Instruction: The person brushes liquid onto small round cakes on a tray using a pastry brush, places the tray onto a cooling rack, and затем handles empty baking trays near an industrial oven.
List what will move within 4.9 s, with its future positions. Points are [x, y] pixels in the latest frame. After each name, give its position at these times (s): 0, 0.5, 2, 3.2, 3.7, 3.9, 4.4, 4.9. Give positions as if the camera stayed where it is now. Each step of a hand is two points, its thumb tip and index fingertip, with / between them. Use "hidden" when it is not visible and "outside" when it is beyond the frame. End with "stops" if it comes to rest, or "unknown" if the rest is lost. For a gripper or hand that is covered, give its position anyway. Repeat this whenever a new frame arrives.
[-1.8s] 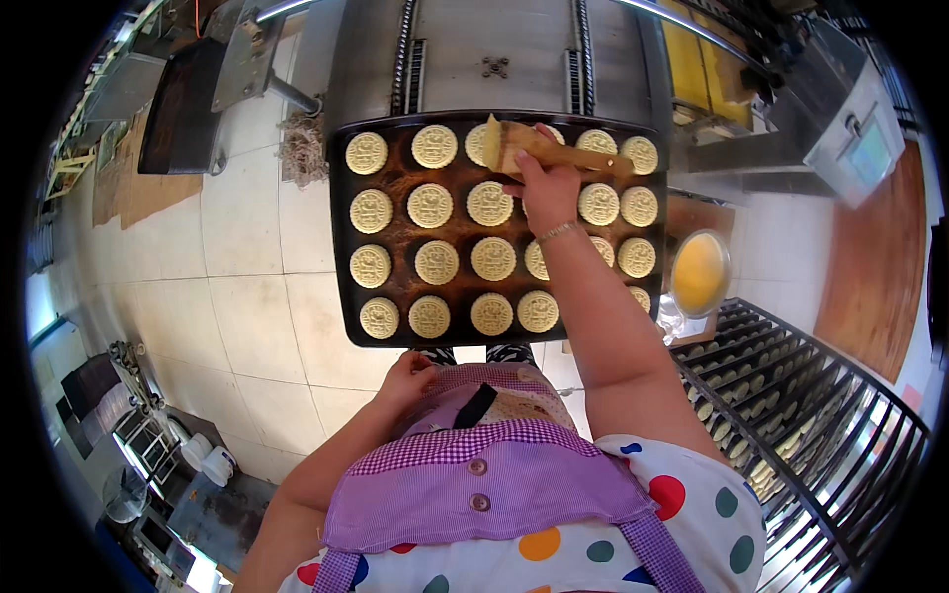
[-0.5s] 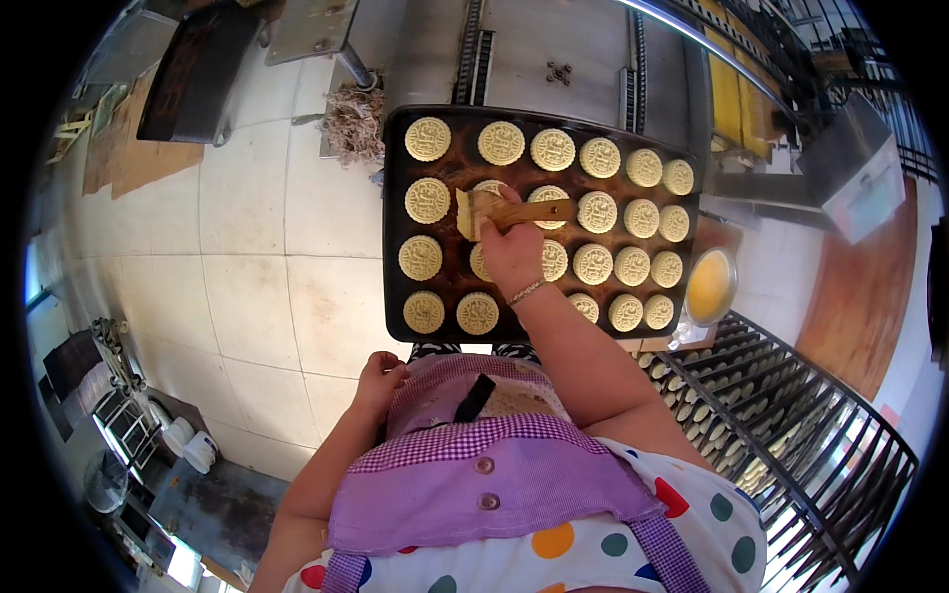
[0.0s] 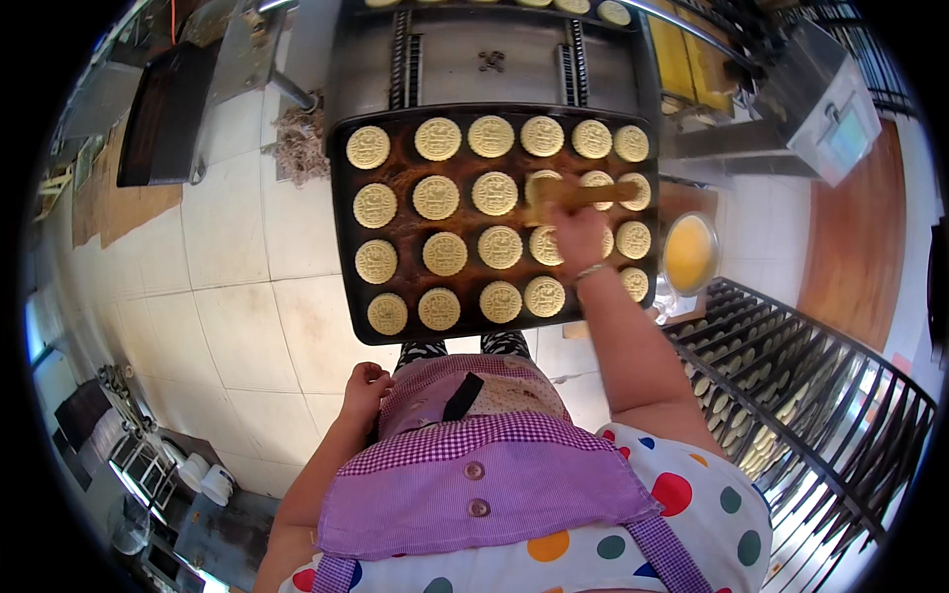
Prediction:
wooden pastry brush: [575, 196] [652, 187] [705, 309] [631, 237] [474, 311] [628, 294] [661, 289] [401, 324]
left hand: [387, 377]/[380, 369] [415, 380]/[406, 371] [438, 382]/[426, 368] [378, 399]/[366, 384] [381, 390]/[368, 374] [380, 394]/[368, 379] [384, 392]/[370, 374] [382, 402]/[369, 389]
right hand: [554, 205]/[564, 188] [631, 191]/[646, 170] [687, 306]/[705, 289] [609, 239]/[613, 237] [459, 320]/[470, 289] [603, 295]/[617, 281] [648, 295]/[660, 282] [403, 337]/[402, 309]

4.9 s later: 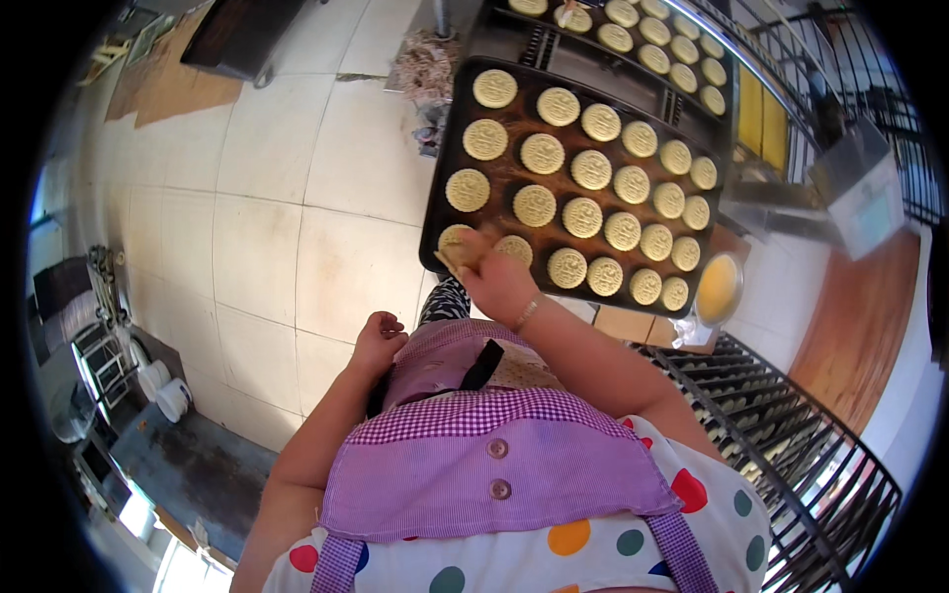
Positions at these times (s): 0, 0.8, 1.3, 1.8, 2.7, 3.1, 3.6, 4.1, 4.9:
wooden pastry brush: [472, 249] [442, 164] [586, 171] [771, 227] [799, 313] [582, 302] [781, 369] [781, 301] [626, 166]
left hand: [404, 337]/[393, 322] [397, 356]/[385, 344] [426, 345]/[413, 331] [477, 345]/[465, 328] [479, 349]/[468, 331] [421, 329]/[412, 310] [381, 318]/[374, 299] [411, 306]/[402, 287] [367, 298]/[359, 282]
right hand: [471, 261]/[476, 236] [469, 182]/[476, 174] [561, 189]/[566, 190] [703, 220]/[700, 212] [707, 304]/[710, 293] [545, 298]/[545, 277] [703, 313]/[704, 317] [703, 253]/[703, 257] [591, 166]/[605, 165]

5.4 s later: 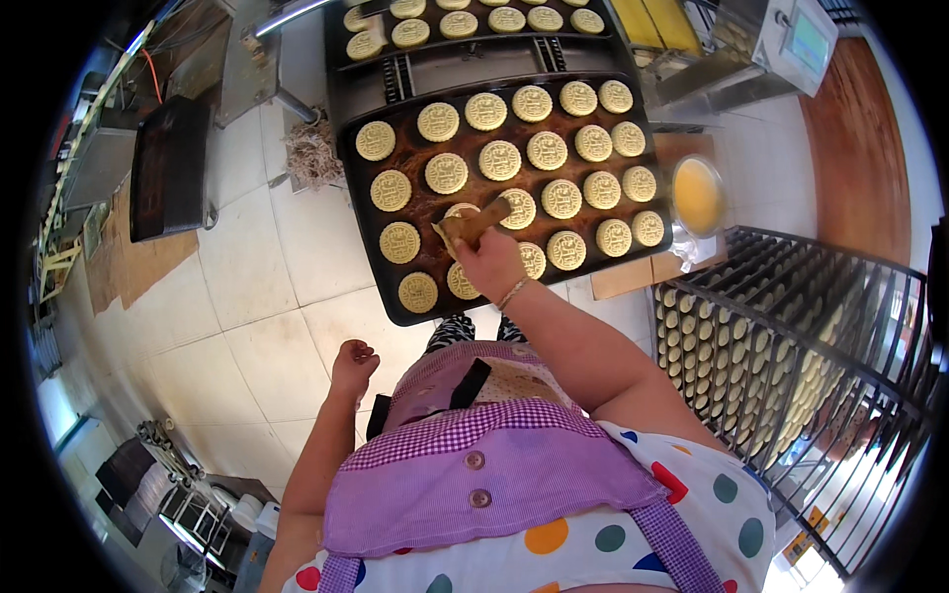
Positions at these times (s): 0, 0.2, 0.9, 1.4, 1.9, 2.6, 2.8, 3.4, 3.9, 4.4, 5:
wooden pastry brush: [472, 225] [637, 187] [773, 256] hidden hidden hidden [680, 219] [680, 219] [680, 219] [655, 229] [639, 226]
black baking tray of round cakes: [510, 184] [510, 184] [510, 184] [508, 183] [544, 251] [736, 401] [730, 408] [785, 368] [820, 366] hidden hidden
left hand: [376, 359]/[365, 348] [376, 358]/[364, 345] [348, 293]/[346, 293] [343, 273]/[357, 272] [352, 301]/[369, 288] [666, 323]/[677, 238] [677, 313]/[694, 252] [736, 195]/[732, 201] [627, 213]/[621, 181] [483, 254]/[470, 222] [466, 194]/[451, 176]
right hand: [473, 229]/[484, 220] [604, 186]/[613, 189] [708, 248]/[707, 244] [665, 220]/[638, 223] [674, 302]/[655, 305] [688, 534]/[667, 517] [677, 553]/[654, 538] [724, 501]/[738, 467] [778, 359]/[773, 333] [647, 255]/[645, 252] [645, 251]/[659, 251]

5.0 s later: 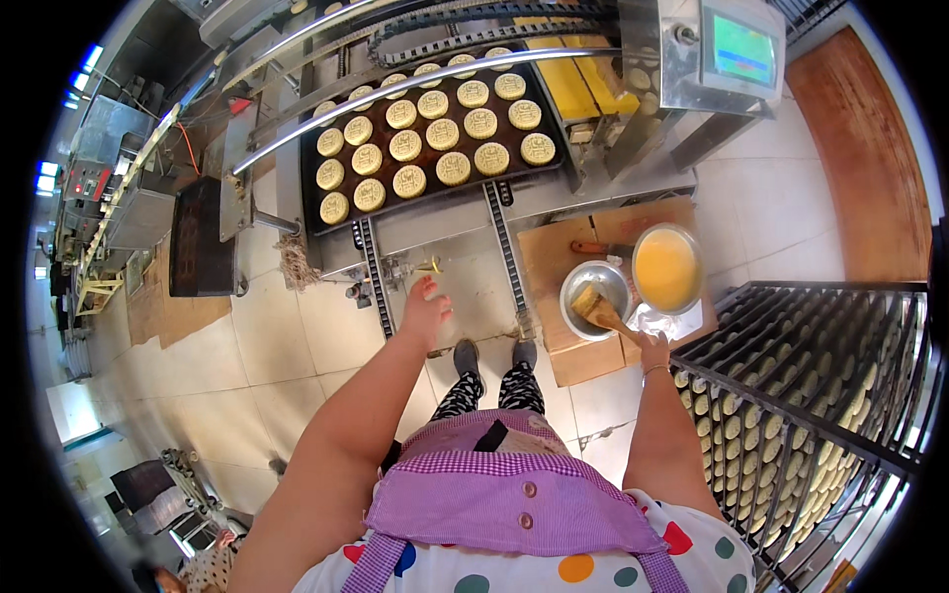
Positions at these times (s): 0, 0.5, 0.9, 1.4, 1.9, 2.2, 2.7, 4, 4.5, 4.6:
wooden pastry brush: [612, 320] [608, 298] [641, 283] [688, 271] [657, 286] [599, 254] [442, 200] [404, 260] [442, 255] [519, 227]
black baking tray of round cakes: [423, 139] [435, 218] [446, 279] [449, 280] [453, 283] stops
left hand: [434, 305]/[420, 284] [404, 313]/[403, 309] [414, 386]/[415, 381] [417, 391]/[419, 386] [432, 389]/[430, 385] [442, 406]/[442, 405] [400, 441]/[398, 436] [380, 442]/[374, 434] [390, 441]/[384, 432] [395, 443]/[388, 434]
right hand: [628, 331]/[645, 327] [606, 309]/[611, 300] [625, 298]/[630, 289] [673, 281]/[679, 284] [645, 302]/[658, 284] [607, 272]/[623, 249] [472, 205]/[486, 197] [464, 267]/[476, 253] [481, 262]/[489, 242] [545, 235]/[554, 226]

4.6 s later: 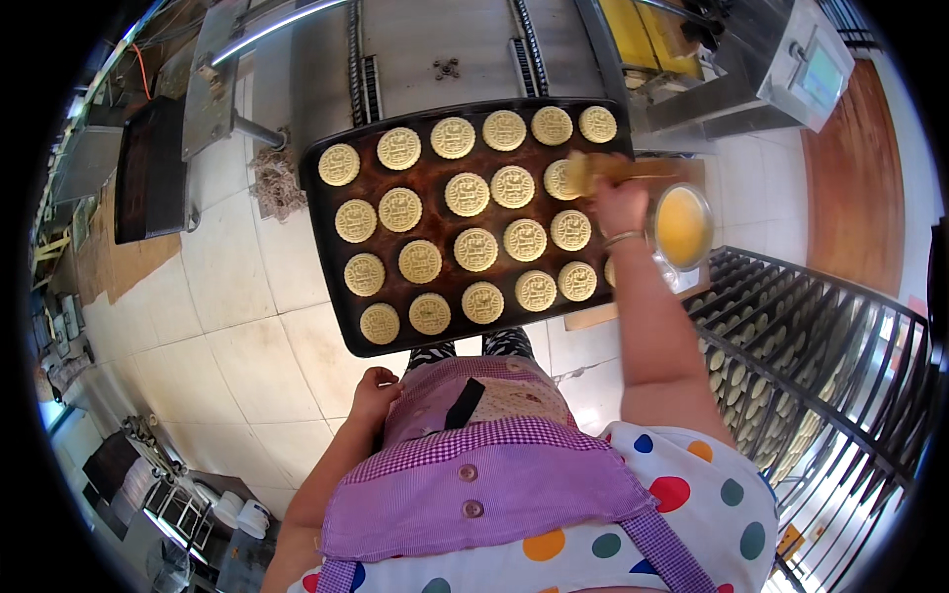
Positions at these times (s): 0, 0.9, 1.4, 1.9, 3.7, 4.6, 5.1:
wooden pastry brush: [620, 170] [708, 253] [694, 259] [672, 274] [627, 289] [679, 271] [587, 106]
left hand: [401, 387]/[391, 377] [478, 377]/[464, 363] [477, 380]/[464, 364] [437, 393]/[424, 378] [381, 405]/[369, 392] [446, 388]/[433, 372] [464, 393]/[449, 381]
right hand: [599, 179]/[608, 171] [695, 251]/[702, 255] [681, 255]/[689, 251] [652, 274]/[672, 250] [599, 289]/[612, 272] [653, 278]/[660, 255] [587, 128]/[584, 112]

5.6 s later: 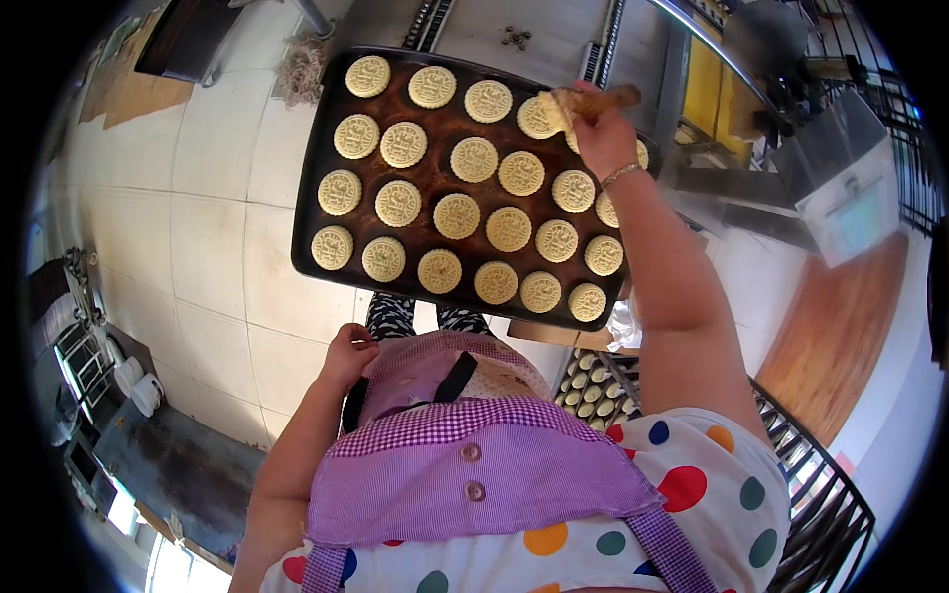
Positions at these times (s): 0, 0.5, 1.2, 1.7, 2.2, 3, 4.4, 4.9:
wooden pastry brush: [587, 104] [529, 81] [431, 109] [313, 243] [332, 261] [582, 157] [639, 322] hidden
left hand: [376, 351]/[366, 334] [362, 352]/[352, 335] [341, 355]/[333, 341] [324, 351]/[316, 339] [316, 350]/[309, 337] [344, 342]/[336, 323] [344, 327]/[336, 313] [270, 212]/[297, 219]
right hand: [567, 134]/[568, 121] [505, 112]/[509, 107] [414, 133]/[414, 121] [312, 248]/[319, 229] [333, 249]/[339, 235] [561, 177]/[571, 176] [640, 319]/[641, 311] [619, 294]/[593, 283]

